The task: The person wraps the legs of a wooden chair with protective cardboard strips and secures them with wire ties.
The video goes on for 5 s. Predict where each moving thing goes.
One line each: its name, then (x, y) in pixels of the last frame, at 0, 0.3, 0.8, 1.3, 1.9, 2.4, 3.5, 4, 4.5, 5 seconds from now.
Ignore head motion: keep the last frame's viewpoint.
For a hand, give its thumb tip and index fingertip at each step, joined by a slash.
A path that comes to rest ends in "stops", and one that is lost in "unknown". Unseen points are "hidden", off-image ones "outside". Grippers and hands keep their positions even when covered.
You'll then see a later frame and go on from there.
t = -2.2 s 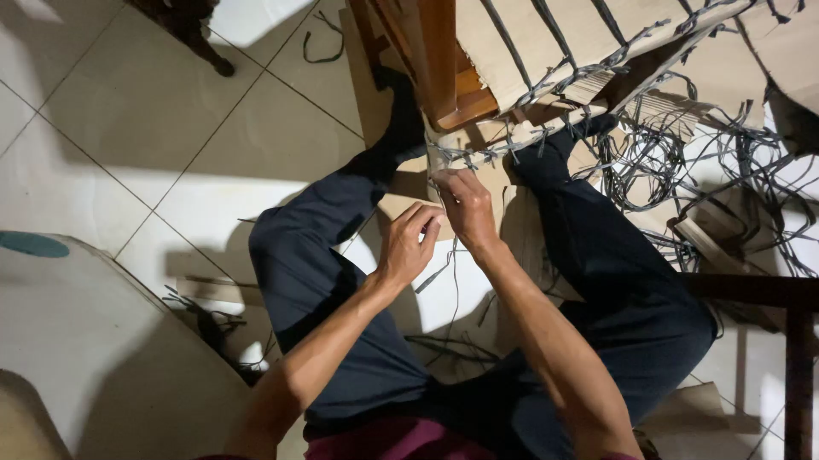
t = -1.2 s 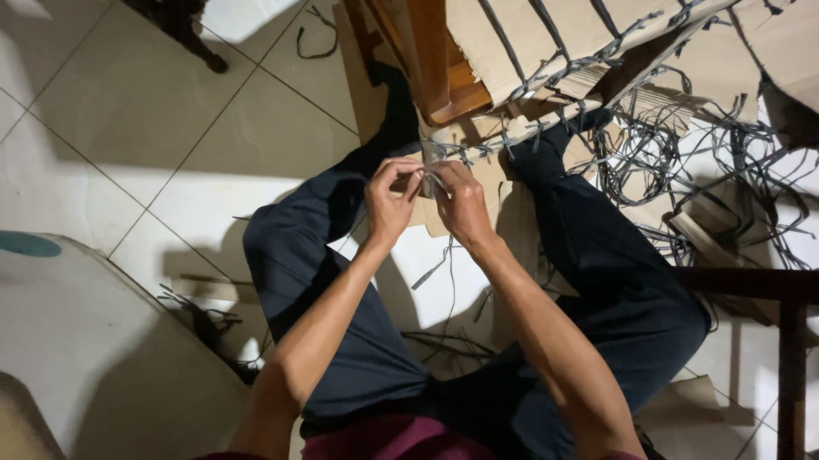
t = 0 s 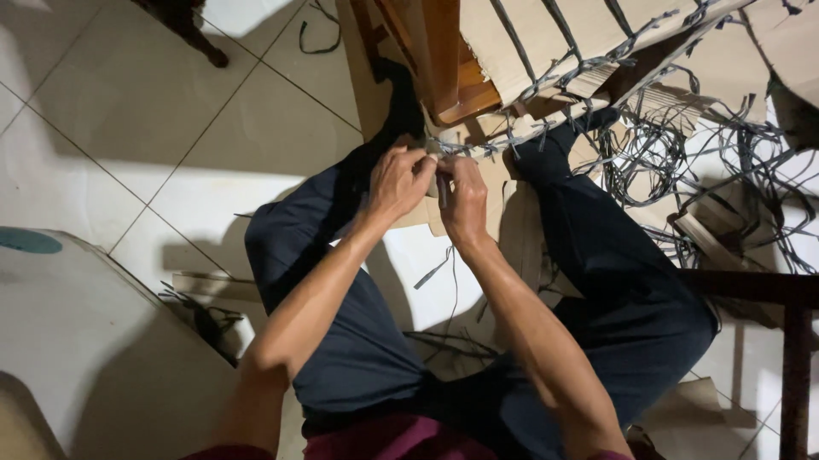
left hand: (437, 162)/(426, 168) (432, 164)/(438, 171) (396, 149)/(394, 148) (401, 157)/(395, 156) (396, 152)/(395, 149) (423, 162)/(419, 162) (430, 171)/(432, 178) (429, 172)/(425, 174) (432, 176)/(429, 168) (419, 165)/(413, 159)
right hand: (441, 174)/(442, 163) (439, 179)/(441, 172) (474, 162)/(470, 165) (434, 198)/(445, 187) (450, 171)/(442, 181) (449, 169)/(442, 174) (447, 176)/(444, 181) (445, 172)/(439, 176) (446, 170)/(439, 180) (460, 163)/(451, 170)

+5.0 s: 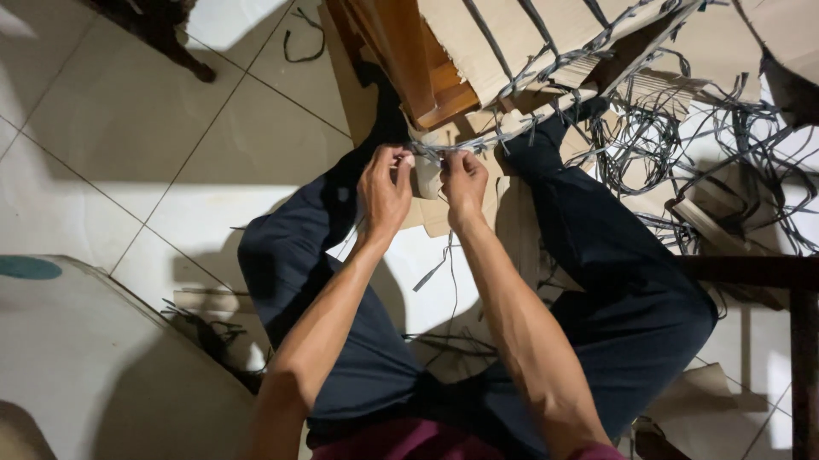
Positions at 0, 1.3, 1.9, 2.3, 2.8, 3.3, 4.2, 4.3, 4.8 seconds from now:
grey tie strip: (436, 266) (450, 254) (453, 250) (441, 259) (456, 260) (493, 229) (479, 160) (453, 131) (436, 135)
left hand: (409, 156)/(402, 151) (452, 273)/(446, 245) (446, 258)/(447, 254) (440, 274)/(440, 274) (447, 281)/(448, 278) (445, 276)/(443, 272) (379, 130)/(378, 117) (385, 109)/(387, 83) (393, 131)/(397, 130)
right hand: (452, 151)/(444, 158) (453, 261)/(454, 263) (455, 243)/(447, 242) (434, 242)/(426, 248) (465, 229)/(451, 240) (498, 223)/(484, 238) (478, 148)/(475, 154) (464, 132)/(460, 132) (448, 134)/(445, 134)

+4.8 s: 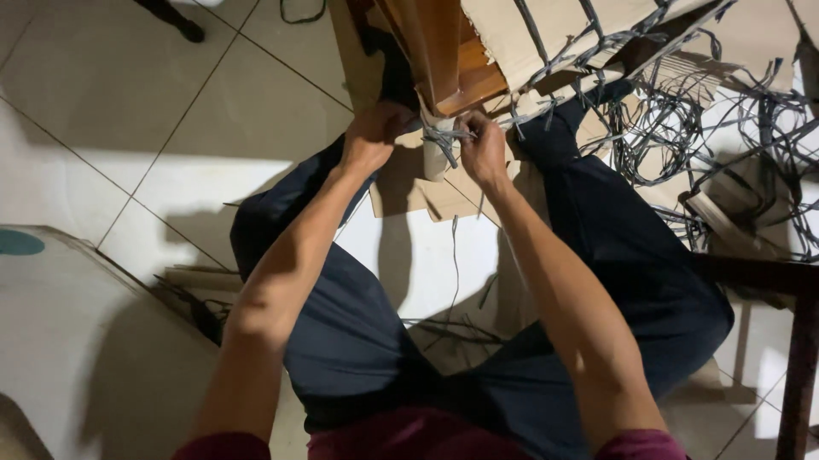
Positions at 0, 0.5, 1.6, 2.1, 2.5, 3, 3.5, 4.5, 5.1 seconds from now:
grey tie strip: (453, 135) (416, 136) (413, 174) (421, 184) (416, 176) (423, 166) (411, 193) (437, 153) (428, 175)
left hand: (401, 121)/(406, 120) (403, 155)/(409, 153) (402, 208)/(405, 203) (416, 229)/(421, 221) (397, 187)/(399, 187) (422, 153)/(425, 161) (407, 166)/(410, 169) (391, 142)/(402, 136) (384, 150)/(391, 145)
right hand: (462, 127)/(458, 127) (451, 161)/(452, 166) (434, 191)/(434, 178) (422, 183)/(420, 174) (430, 186)/(420, 173) (431, 199)/(431, 171) (423, 209)/(417, 197) (497, 125)/(491, 128) (441, 132)/(444, 121)

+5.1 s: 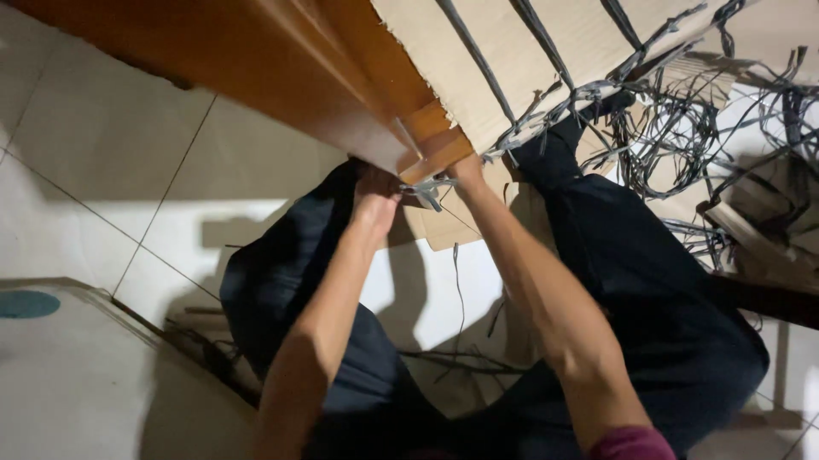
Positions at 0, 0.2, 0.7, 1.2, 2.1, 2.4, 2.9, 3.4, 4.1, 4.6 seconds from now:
grey tie strip: (426, 187) (414, 193) (404, 186) (420, 172) (418, 175) (425, 184) (419, 179) (415, 175) (423, 167) (429, 154)
left hand: (380, 163)/(387, 158) (384, 178)/(383, 172) (387, 171)/(388, 176) (360, 130)/(364, 127) (392, 177)/(394, 178) (397, 175)/(398, 177) (418, 198)/(419, 194) (398, 175)/(400, 172) (419, 162)/(413, 178) (405, 147)/(410, 150)
right hand: (437, 143)/(439, 131) (447, 193)/(444, 191) (419, 189)/(417, 184) (461, 141)/(458, 144) (436, 178)/(429, 168) (444, 188)/(442, 181) (430, 183)/(427, 176) (427, 188)/(418, 178) (422, 187)/(423, 186) (442, 164)/(445, 168)

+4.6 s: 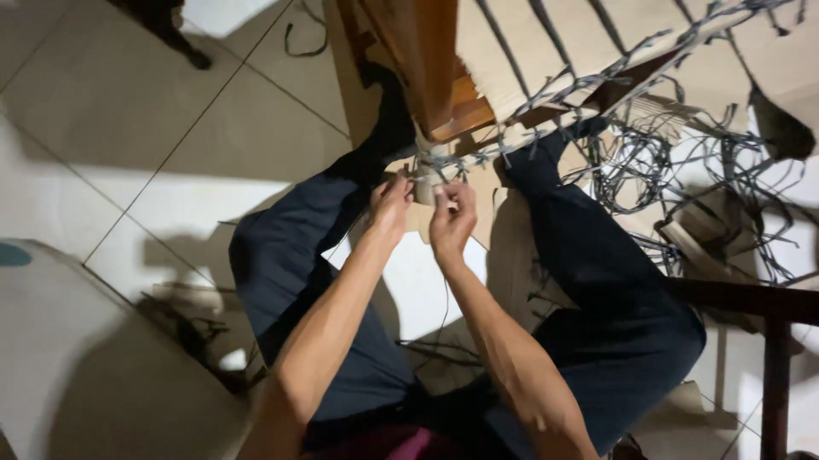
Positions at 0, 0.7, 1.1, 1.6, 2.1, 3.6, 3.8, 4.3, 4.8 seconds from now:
left hand: (402, 174)/(407, 176) (397, 175)/(404, 177) (397, 181)/(403, 178) (401, 183)/(406, 187) (420, 190)/(413, 190) (424, 194)/(415, 193) (426, 196)/(418, 195) (411, 204)/(401, 198) (420, 298)/(417, 295)
right hand: (439, 189)/(442, 192) (411, 234)/(409, 221) (430, 200)/(441, 194) (438, 197)/(438, 203) (435, 197)/(434, 202) (438, 193)/(433, 198) (435, 196)/(430, 202) (448, 236)/(447, 238) (431, 317)/(436, 304)

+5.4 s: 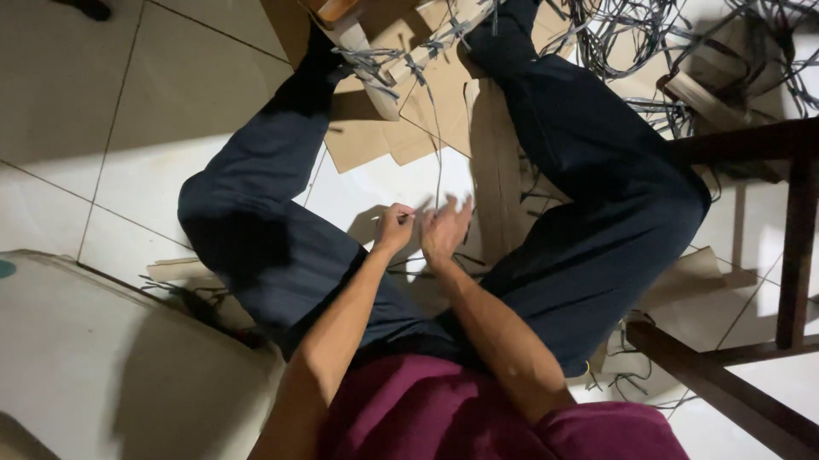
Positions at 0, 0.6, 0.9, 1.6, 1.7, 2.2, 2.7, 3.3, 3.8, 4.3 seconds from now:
long folded cardboard strip: (495, 170) (495, 170) (489, 164) (433, 174) (420, 170) (420, 201) (381, 207) (382, 202) (381, 211) (381, 211)
thin dark tie strip: hidden hidden hidden (471, 188) (471, 188) (471, 188) (471, 188) (470, 167) (416, 188) (302, 298)
left hand: (412, 215)/(410, 213) (410, 210)/(408, 211) (408, 208)/(406, 208) (410, 193)/(407, 200) (410, 192)/(409, 201) (421, 224)/(412, 215) (387, 236)/(388, 235) (387, 228)/(374, 229) (388, 215)/(379, 213) (368, 181)/(387, 184)
right hand: (425, 212)/(444, 189) (416, 220)/(438, 206) (465, 201)/(492, 196) (431, 197)/(435, 193) (425, 193)/(427, 190) (486, 205)/(492, 200) (403, 195)/(420, 166) (489, 156)/(498, 149) (422, 198)/(438, 177) (402, 229)/(390, 223)

